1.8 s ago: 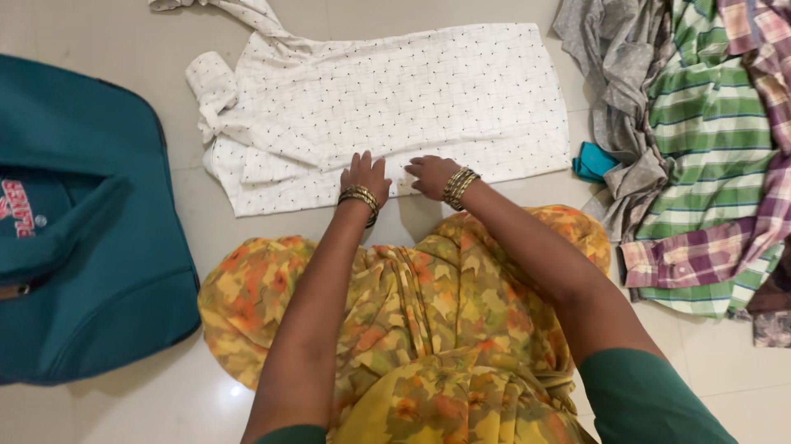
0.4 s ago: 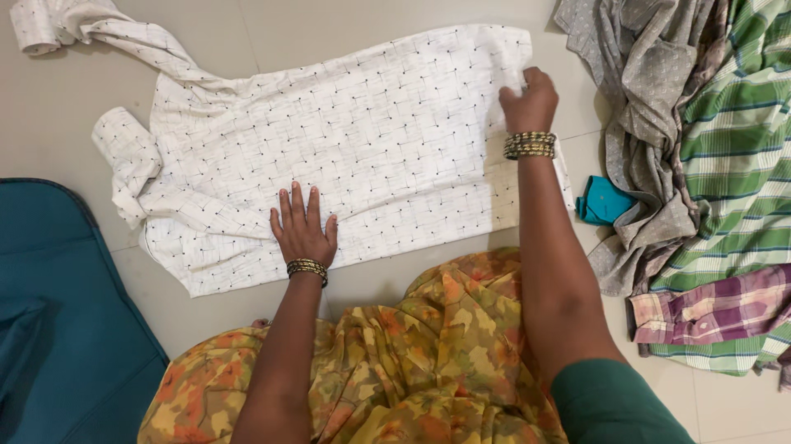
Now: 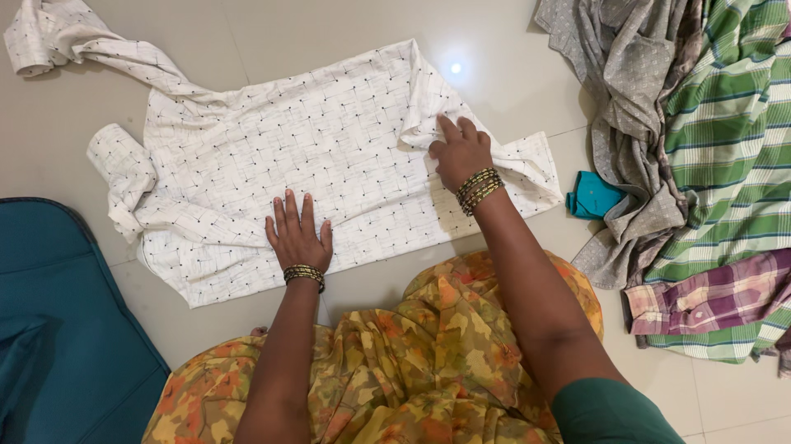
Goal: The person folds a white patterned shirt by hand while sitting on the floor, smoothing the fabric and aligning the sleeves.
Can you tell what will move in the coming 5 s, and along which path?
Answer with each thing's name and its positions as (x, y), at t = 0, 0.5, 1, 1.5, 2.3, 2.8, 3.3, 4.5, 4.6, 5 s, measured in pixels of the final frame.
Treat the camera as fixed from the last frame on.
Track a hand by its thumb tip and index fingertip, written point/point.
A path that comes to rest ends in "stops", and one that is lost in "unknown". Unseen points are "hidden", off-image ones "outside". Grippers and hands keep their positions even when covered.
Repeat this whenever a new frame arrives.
right hand: (441, 167)/(434, 158) (489, 117)/(489, 113) (491, 150)/(491, 149) (492, 150)/(497, 132) (480, 128)/(480, 127) (509, 103)/(513, 94) (475, 99)/(468, 93) (495, 71)/(516, 59) (491, 73)/(511, 65) (511, 27)/(508, 37)

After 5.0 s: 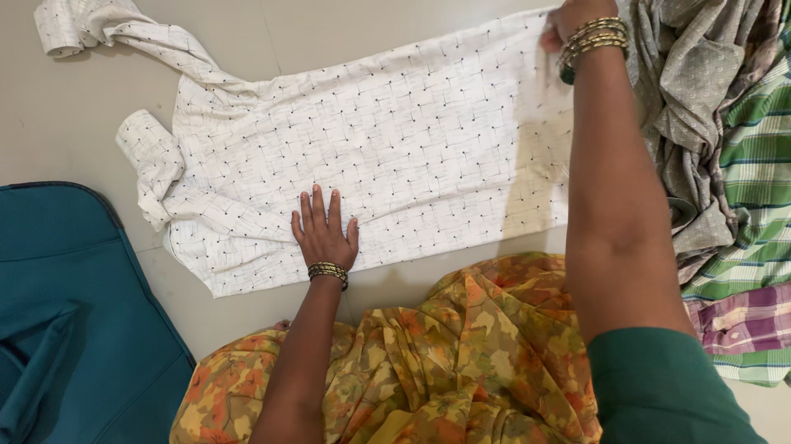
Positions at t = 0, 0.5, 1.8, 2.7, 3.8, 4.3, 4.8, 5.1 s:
left hand: (353, 219)/(334, 192) (354, 213)/(336, 187) (356, 213)/(338, 184) (363, 188)/(346, 165) (329, 109)/(293, 76) (274, 132)/(240, 96) (189, 224)/(150, 210) (172, 208)/(119, 208)
right hand: (556, 13)/(552, 24) (353, 200)/(347, 166) (593, 188)/(609, 171) (431, 146)/(441, 109) (381, 91)/(390, 47) (525, 73)/(569, 30) (384, 258)/(392, 214) (389, 280)/(397, 216)

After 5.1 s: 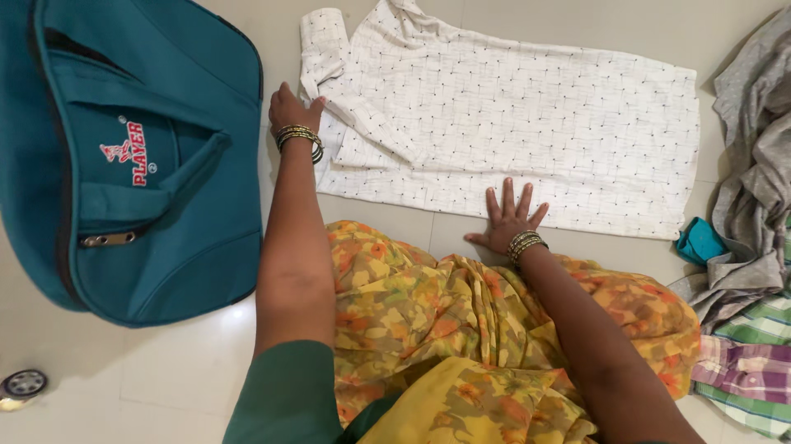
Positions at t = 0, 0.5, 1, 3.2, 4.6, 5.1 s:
white patterned shirt: (507, 132) (505, 136) (492, 127) (504, 130) (487, 117) (493, 122)
left hand: (325, 101)/(282, 81) (317, 43)/(315, 50) (455, 177)/(468, 183) (368, 131)/(398, 142) (333, 146)/(338, 151) (333, 152)/(314, 149)

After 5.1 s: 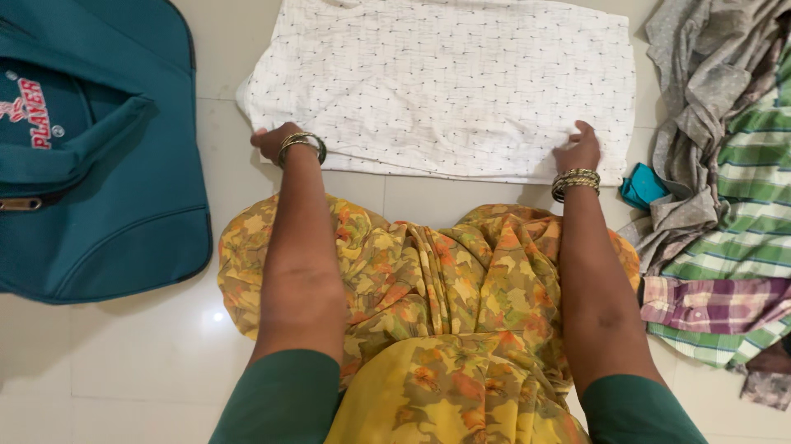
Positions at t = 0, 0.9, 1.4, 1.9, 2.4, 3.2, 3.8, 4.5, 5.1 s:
left hand: (285, 131)/(265, 130) (347, 115)/(312, 91) (458, 152)/(451, 117) (379, 119)/(362, 90) (340, 109)/(313, 85) (394, 130)/(372, 97) (348, 122)/(315, 109) (396, 123)/(375, 94) (321, 40)/(311, 38)
right hand: (554, 149)/(575, 124) (477, 154)/(510, 128) (441, 155)/(444, 125) (472, 130)/(492, 102) (562, 146)/(588, 134) (513, 135)/(531, 112) (464, 155)/(474, 124) (439, 148)/(446, 119) (441, 148)/(451, 119)

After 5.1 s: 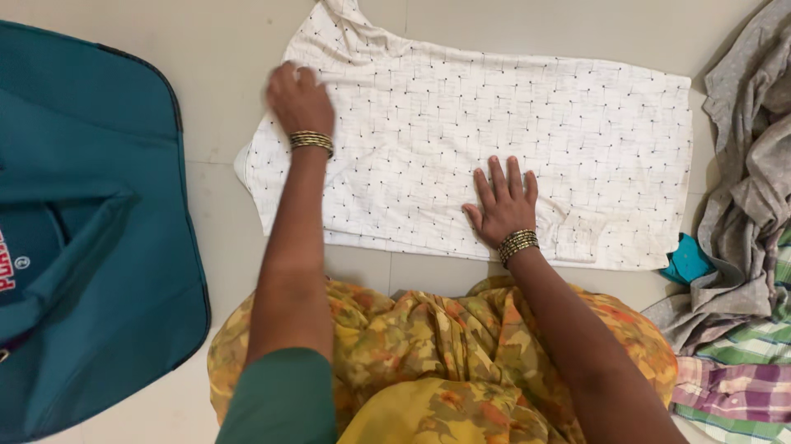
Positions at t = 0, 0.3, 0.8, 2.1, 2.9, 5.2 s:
left hand: (328, 82)/(316, 78) (375, 93)/(370, 71) (349, 95)/(327, 72) (461, 118)/(446, 85) (355, 106)/(327, 71) (353, 101)/(328, 66)
right hand: (466, 206)/(478, 171) (464, 206)/(476, 172) (463, 207)/(476, 174) (454, 121)/(457, 92) (655, 92)/(690, 71) unknown

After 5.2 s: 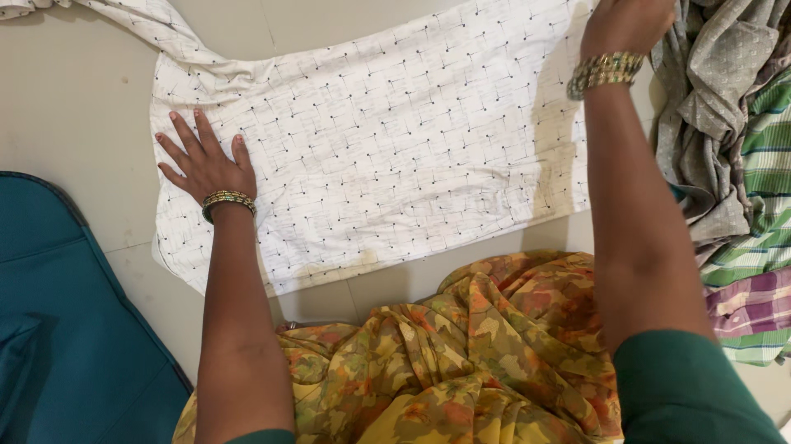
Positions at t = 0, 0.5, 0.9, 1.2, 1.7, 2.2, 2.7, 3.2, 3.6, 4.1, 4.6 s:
white patterned shirt: hidden (392, 142) (392, 142) (392, 142) (392, 142) (392, 142) (392, 142) (392, 142) (392, 142) (409, 123) (386, 155)
left hand: (238, 138)/(195, 110) (237, 135)/(193, 107) (253, 127)/(210, 103) (393, 153)/(368, 116) (230, 147)/(176, 133) (290, 102)/(247, 75) (211, 128)/(163, 116) (335, 204)/(297, 174) (373, 224)/(344, 189) (393, 248)/(372, 213) (387, 256)/(371, 219)

